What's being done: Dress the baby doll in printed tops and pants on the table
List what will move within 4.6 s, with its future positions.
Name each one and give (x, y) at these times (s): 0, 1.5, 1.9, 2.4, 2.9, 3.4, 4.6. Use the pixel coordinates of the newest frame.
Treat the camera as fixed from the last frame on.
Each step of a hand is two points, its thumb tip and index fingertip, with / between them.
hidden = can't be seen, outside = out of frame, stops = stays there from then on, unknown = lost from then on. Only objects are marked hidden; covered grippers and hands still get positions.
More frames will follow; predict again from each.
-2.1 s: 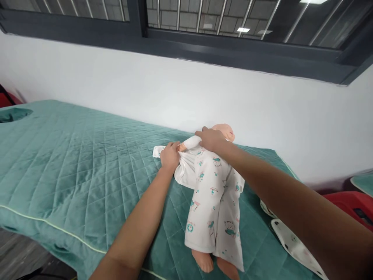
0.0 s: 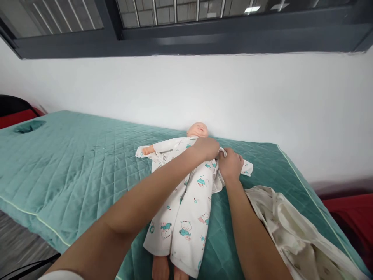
baby doll: (188, 152) (178, 144) (178, 144) (180, 150) (186, 158) (185, 156) (184, 155)
white pants with teal print: (185, 205) (185, 205) (185, 205) (185, 205) (185, 205) (172, 193) (171, 202)
white top with teal print: (219, 176) (212, 170) stops
left hand: (213, 153)/(211, 154) (202, 143)/(206, 139) (202, 145)/(206, 141) (212, 151)/(215, 148) (201, 145)/(200, 141) (188, 142)/(185, 138) (167, 157)/(164, 166)
right hand: (223, 152)/(222, 151) (231, 152)/(230, 151) (230, 152)/(232, 150) (242, 153)/(242, 146) (221, 150)/(220, 145) (192, 152)/(197, 142) (189, 163)/(195, 167)

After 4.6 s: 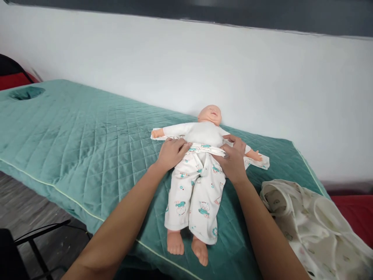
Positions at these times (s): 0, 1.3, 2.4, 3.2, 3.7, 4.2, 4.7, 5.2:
white pants with teal print: (196, 187) (197, 186) (196, 187) (195, 194) (192, 199) (190, 203) (195, 204) (195, 202)
left hand: (190, 143)/(184, 151) (178, 152)/(181, 150) (176, 167)/(177, 166) (175, 176)/(177, 176) (176, 187)/(179, 179) (171, 231)/(179, 194) (183, 220)/(179, 204) (182, 219)/(179, 204)
right hand: (212, 151)/(218, 155) (217, 160)/(227, 166) (211, 166)/(219, 169) (208, 180)/(215, 180) (202, 204)/(208, 200) (190, 233)/(202, 202) (198, 226)/(210, 209) (203, 217)/(210, 213)

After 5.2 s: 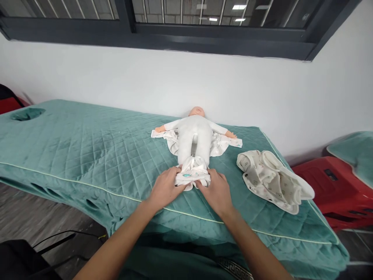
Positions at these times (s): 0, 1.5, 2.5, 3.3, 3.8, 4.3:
baby doll: (195, 131) (195, 131) (195, 131) (189, 126) (148, 119) (129, 121)
white pants with teal print: (193, 173) (196, 157) (144, 92) (159, 152) stops
left hand: (185, 183)/(182, 175) (187, 88)/(178, 82) (160, 92)/(148, 67) (193, 131)/(198, 134) (136, 118)/(142, 126) (119, 120)/(118, 119)
right hand: (199, 180)/(204, 176) (200, 90)/(209, 77) (154, 75)/(155, 75) unknown

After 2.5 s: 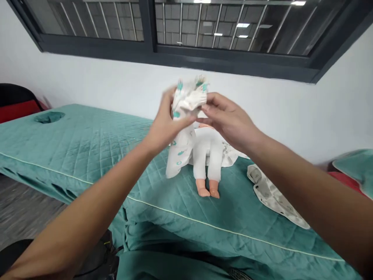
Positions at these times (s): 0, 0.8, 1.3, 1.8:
baby doll: (207, 143) (206, 139) (164, 129) (146, 129)
white pants with teal print: (185, 117) (175, 161) stops
left hand: (193, 114)/(183, 92) (207, 143)/(210, 144) (154, 128)/(157, 135) (138, 129)/(136, 127)

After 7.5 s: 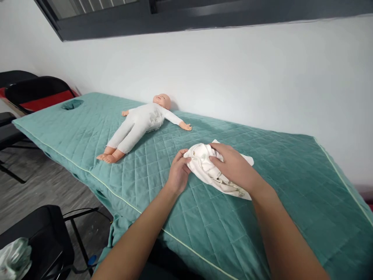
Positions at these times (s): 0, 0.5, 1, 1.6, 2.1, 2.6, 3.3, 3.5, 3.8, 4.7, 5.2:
cream printed baby top: (213, 171) (215, 182) (208, 169) (213, 181) (219, 174) (224, 167) (239, 126) (232, 153) (220, 194) (212, 183) (219, 167)
cream printed baby pants: (204, 157) (202, 159) (220, 148) (224, 159) outside (353, 232) stops
left hand: (192, 158)/(191, 152) (201, 160)/(199, 154) (191, 153)/(193, 149) (203, 161)/(200, 154) (202, 160)/(198, 155) (257, 135)/(249, 139) (165, 106)/(184, 100) (160, 112)/(169, 110) (178, 142)/(182, 136) (206, 155)/(202, 142) (211, 144)/(207, 135)
right hand: (213, 155)/(207, 146) (203, 162)/(199, 153) (221, 150)/(220, 139) (219, 162)/(221, 148) (363, 209)/(372, 204) (287, 162)/(285, 119) (331, 113)/(284, 106) outside/(352, 130) (302, 162)/(281, 152) (223, 164)/(240, 150) (231, 151)/(242, 141)

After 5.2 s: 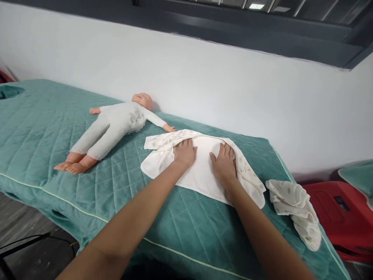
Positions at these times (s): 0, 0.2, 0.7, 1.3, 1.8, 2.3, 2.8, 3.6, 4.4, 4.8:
cream printed baby top: (202, 167) (202, 167) (201, 169) (200, 168) (207, 165) (209, 165) (217, 168) (212, 168) (203, 169) (205, 169)
left hand: (195, 146)/(191, 137) (196, 146)/(191, 138) (196, 145)/(190, 141) (183, 161)/(185, 155) (161, 147)/(159, 139) (155, 140)/(153, 135) (178, 166)/(178, 165) (158, 160)/(153, 153) (174, 167)/(177, 165) (174, 168)/(176, 164)
right hand: (213, 152)/(222, 143) (212, 152)/(223, 142) (210, 154)/(219, 148) (204, 174)/(212, 164) (183, 166)/(189, 154) (184, 138)/(186, 136) (195, 141)/(193, 136) (186, 140)/(183, 134) (208, 161)/(209, 146) (238, 165)/(233, 159)

